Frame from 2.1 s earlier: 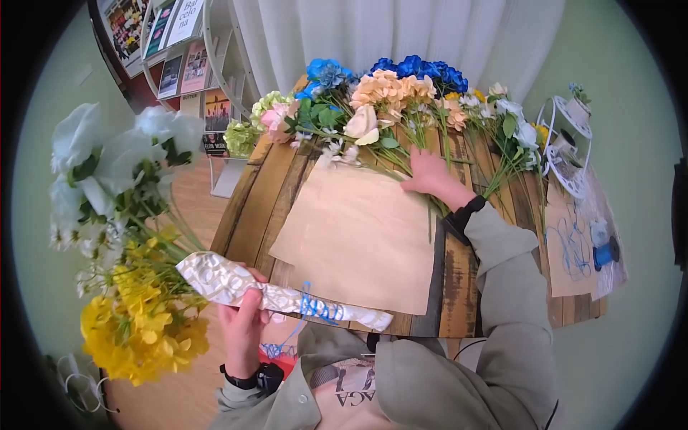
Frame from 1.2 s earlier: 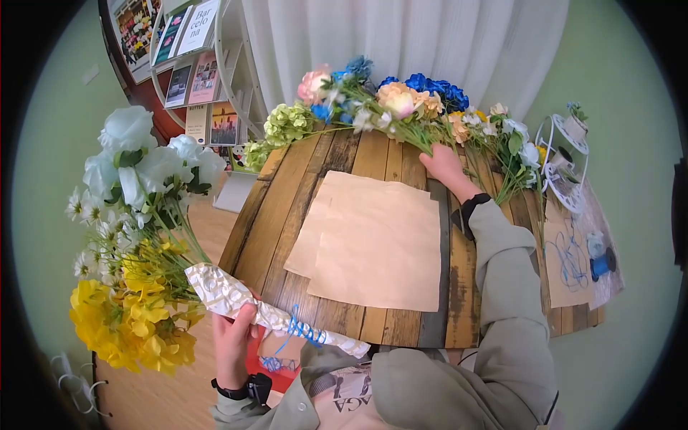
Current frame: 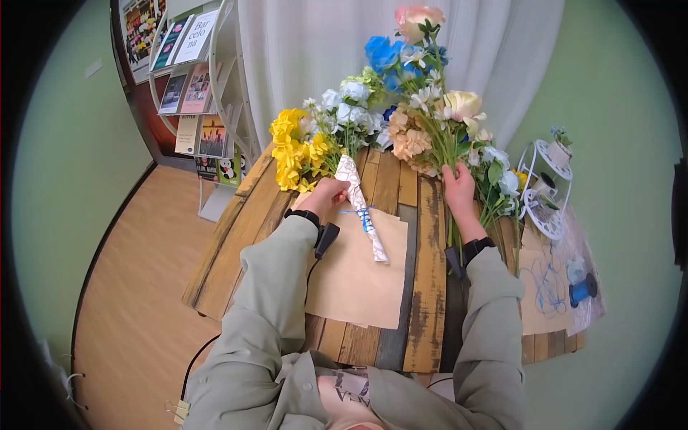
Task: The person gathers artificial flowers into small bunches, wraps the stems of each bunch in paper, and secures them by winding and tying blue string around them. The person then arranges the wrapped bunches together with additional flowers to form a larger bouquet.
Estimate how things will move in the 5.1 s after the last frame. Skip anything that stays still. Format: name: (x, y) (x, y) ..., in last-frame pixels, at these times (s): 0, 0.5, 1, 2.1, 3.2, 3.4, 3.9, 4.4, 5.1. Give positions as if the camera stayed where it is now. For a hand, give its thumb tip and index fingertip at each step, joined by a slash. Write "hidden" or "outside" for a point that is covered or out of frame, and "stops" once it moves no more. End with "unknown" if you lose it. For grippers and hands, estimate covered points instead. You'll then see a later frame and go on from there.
wrapped yellow and white bouquet: (335, 156) (344, 145) (309, 150) stops
green and dusty blue flower bunch: (387, 86) hidden hidden (404, 94) (311, 84) (269, 110) (244, 105) (260, 120) (249, 123)
pink rose stem: (419, 26) (436, 29) (389, 84) (414, 63) (529, 178) stops
cream rose stem: (461, 106) (460, 121) (534, 98) (495, 155) stops
bright blue rose stem: (389, 58) (398, 70) (373, 106) (387, 75) (402, 30) (362, 34) (329, 93) (411, 86) (333, 135)
bright blue rose stem: hidden hidden hidden hidden (488, 15) (454, 9) (381, 25) (501, 76) (381, 109)
small white daisy stem: (427, 99) (424, 109) (397, 150) (440, 96) (465, 127) (428, 133) (435, 103) (426, 125) (415, 150)
left hand: (350, 182)/(346, 185) (364, 191)/(358, 184) (357, 228)/(360, 209) (329, 246)/(327, 206) (378, 175)/(383, 161) (371, 179)/(388, 171) (339, 164)/(345, 154) (321, 151)/(326, 145) (303, 142)/(308, 140)
right hand: (444, 167)/(449, 172) (448, 173)/(452, 178) (505, 142)/(496, 150) (452, 171)/(458, 169) (440, 217)/(426, 233) (417, 228)/(398, 244) (438, 168)/(431, 179) (447, 165)/(436, 177) (391, 220)/(373, 230)

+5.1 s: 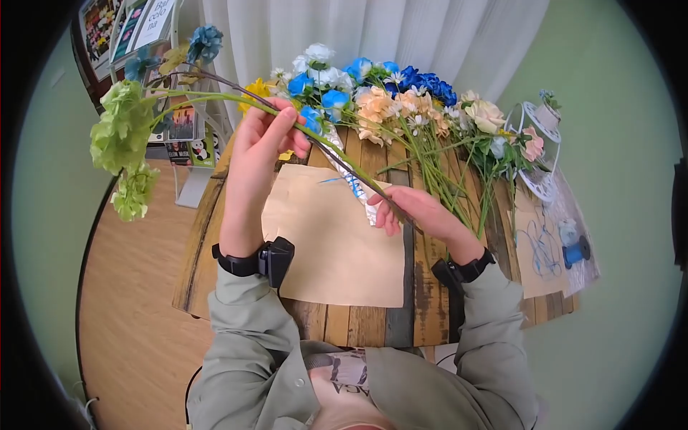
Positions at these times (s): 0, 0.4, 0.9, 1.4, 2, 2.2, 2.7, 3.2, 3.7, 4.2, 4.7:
green and dusty blue flower bunch: (220, 95) (202, 92) (199, 67) (220, 55) (244, 78) (244, 82) (208, 110) (250, 92) (242, 90) (236, 100) (231, 79)
left hand: (289, 110)/(294, 107) (293, 110)/(288, 90) (256, 107)/(276, 136) (302, 112)/(314, 121) (269, 104)/(275, 81) (282, 113)/(291, 90) (281, 109)/(279, 105) (360, 166)/(354, 143) (293, 101)/(313, 90) (261, 99)/(298, 118) (318, 118)/(331, 113)
right hand: (394, 191)/(373, 203) (389, 203)/(382, 224) (353, 220)/(372, 246) (358, 223)/(361, 246) (371, 218)/(373, 228) (368, 216)/(369, 222) (374, 208)/(367, 213) (388, 203)/(384, 221) (396, 198)/(393, 215) (418, 177)/(415, 194) (397, 186)/(387, 199)

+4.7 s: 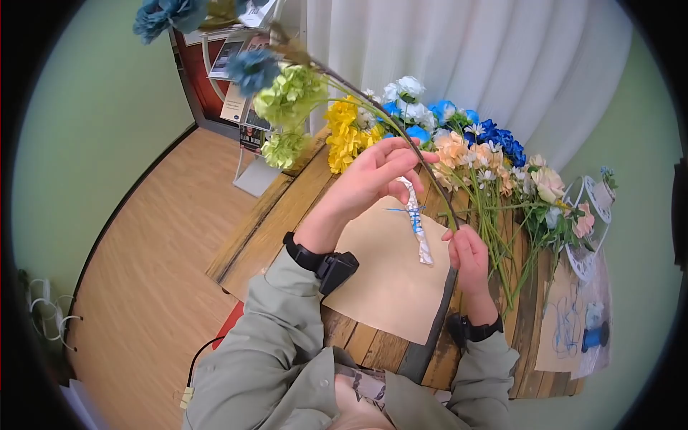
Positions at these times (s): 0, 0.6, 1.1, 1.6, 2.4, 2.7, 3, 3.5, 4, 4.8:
green and dusty blue flower bunch: (339, 91) (349, 75) (344, 77) (382, 69) (345, 70) (341, 73) (344, 69) (347, 71) (351, 69) (351, 65)
dark blue hydrangea bunch: (498, 142) (498, 142) (498, 142) (498, 142) (498, 142) (498, 142) (498, 142) (498, 142) (498, 142) (481, 103)
pink rose stem: (583, 220) (583, 220) (583, 220) (583, 220) (583, 220) (583, 220) (583, 220) (583, 220) (583, 220) (571, 290)
bright blue rose stem: (451, 114) (451, 114) (451, 114) (451, 114) (451, 114) (457, 105) (465, 117) stops
small white daisy stem: (484, 167) (484, 167) (484, 167) (484, 167) (505, 155) (516, 136) (540, 117) hidden hidden hidden
peach hydrangea stem: (469, 157) (469, 157) (469, 157) (469, 157) (469, 157) (469, 157) (469, 157) (469, 157) (469, 157) (497, 143)
left hand: (412, 153)/(422, 151) (416, 160)/(420, 161) (420, 175)/(415, 164) (428, 177)/(429, 156) (400, 160)/(402, 161) (396, 157)/(399, 156) (397, 161)/(398, 159) (399, 160)/(400, 159) (400, 159)/(400, 158) (403, 158)/(403, 158)
right hand: (459, 232)/(446, 241) (436, 242)/(432, 261) (432, 239)/(431, 261) (425, 242)/(428, 267) (500, 210)/(504, 213) (513, 206)/(511, 208) (522, 201)/(516, 201) (492, 226)/(500, 230) (491, 226)/(502, 230) (488, 220)/(503, 207)

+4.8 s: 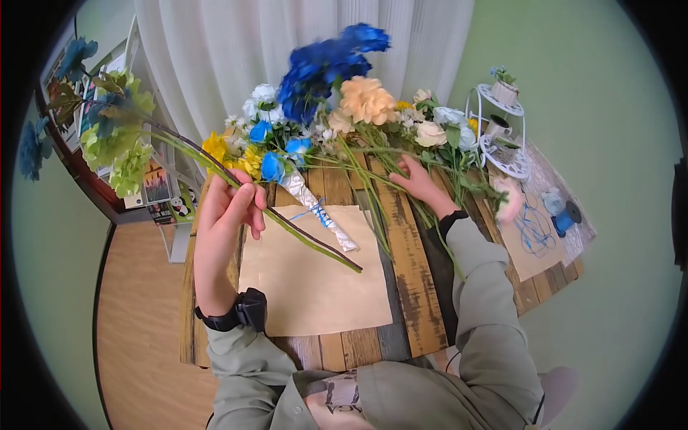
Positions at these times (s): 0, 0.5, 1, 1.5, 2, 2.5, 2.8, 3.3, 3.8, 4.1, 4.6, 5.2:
green and dusty blue flower bunch: (161, 131) (170, 136) (168, 143) (171, 142) (163, 144) (153, 142) (154, 136) (157, 131) (122, 148) (143, 142) (123, 178) (109, 215)
dark blue hydrangea bunch: (328, 75) (346, 94) (346, 94) (346, 94) (346, 94) (346, 94) (340, 94) (364, 65) (167, 97) (175, 142) (142, 134) (123, 163)
pink rose stem: (507, 200) (540, 236) (560, 198) (479, 71) (435, 102) stops
peach hydrangea stem: (365, 102) (390, 109) stops
left hand: (246, 183)/(248, 183) (249, 187)/(251, 184) (242, 187)/(245, 183) (239, 182)/(242, 178) (233, 185)/(236, 182) (233, 183)/(235, 180) (243, 191)/(245, 190) (257, 189)/(258, 186) (269, 187)/(269, 185) (285, 190)/(276, 188) (262, 178)/(268, 191) (221, 175)/(225, 177)
right hand: (391, 177)/(401, 157) (439, 133)/(439, 131) (448, 153)/(446, 152) (468, 164)/(468, 165) (430, 182)/(434, 189) (435, 127)/(439, 125) (410, 156)/(417, 158) (415, 144)/(411, 153) (326, 232)/(323, 230) (326, 235)/(326, 233) (319, 238)/(322, 247) (343, 200)/(321, 225)

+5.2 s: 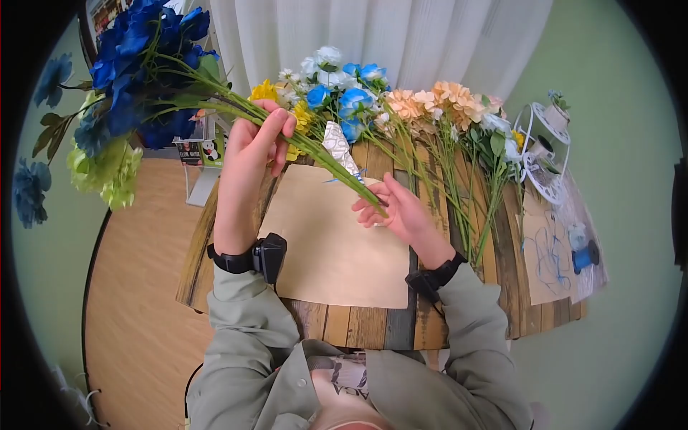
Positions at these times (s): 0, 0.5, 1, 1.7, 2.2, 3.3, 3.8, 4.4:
green and dusty blue flower bunch: (145, 124) (149, 118) (141, 119) (144, 66) (164, 87) (157, 95) (159, 66) (174, 90)
dark blue hydrangea bunch: (172, 81) (198, 65) (208, 63) (225, 66) (246, 50) (254, 50) (274, 47) (296, 49)
left hand: (281, 109)/(283, 113) (323, 126)/(311, 118) (308, 113)/(302, 89) (308, 114)/(305, 116) (315, 127)/(320, 115) (340, 165)/(356, 127) (339, 163)/(359, 131) (356, 167)/(364, 141)
right hand: (391, 172)/(362, 192) (392, 175)/(361, 191) (367, 205)/(363, 211) (355, 206)/(358, 233) (365, 200)/(357, 219) (372, 206)/(367, 183) (360, 208)/(352, 197) (377, 195)/(369, 187)

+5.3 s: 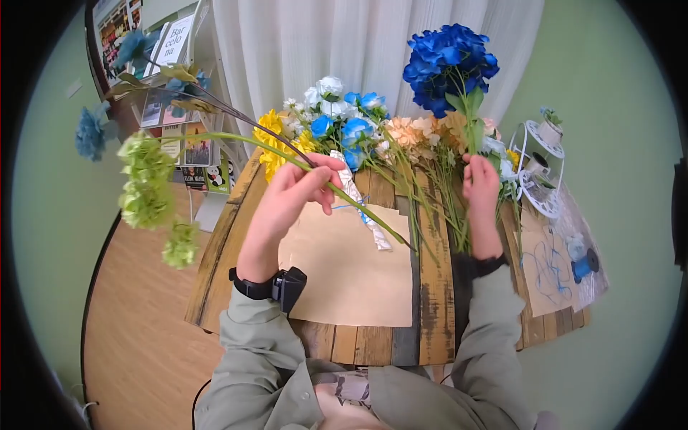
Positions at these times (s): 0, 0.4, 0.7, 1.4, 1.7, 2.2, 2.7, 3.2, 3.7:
green and dusty blue flower bunch: (220, 127) (214, 124) (227, 138) (218, 109) (226, 98) (263, 85) (232, 87) (241, 89) (255, 103)
dark blue hydrangea bunch: (454, 81) (460, 110) stops
bright blue rose stem: (365, 103) (365, 103) (365, 103) (365, 103) (365, 103) (365, 103) (365, 103) (384, 54) (373, 105)
left hand: (326, 170)/(341, 169) (311, 157)/(326, 155) (330, 159)/(343, 157) (351, 172)/(351, 163) (345, 174)/(343, 171) (341, 172)/(340, 165) (308, 157)/(307, 157) (316, 152)/(316, 152) (312, 153)/(314, 153)
right hand: (474, 156)/(466, 156) (405, 202)/(393, 198) (413, 191)/(392, 197) (380, 221)/(375, 239) (372, 225)/(376, 243) (365, 238)/(367, 257) (416, 190)/(423, 193) (465, 171)/(456, 177) (420, 207)/(422, 214)

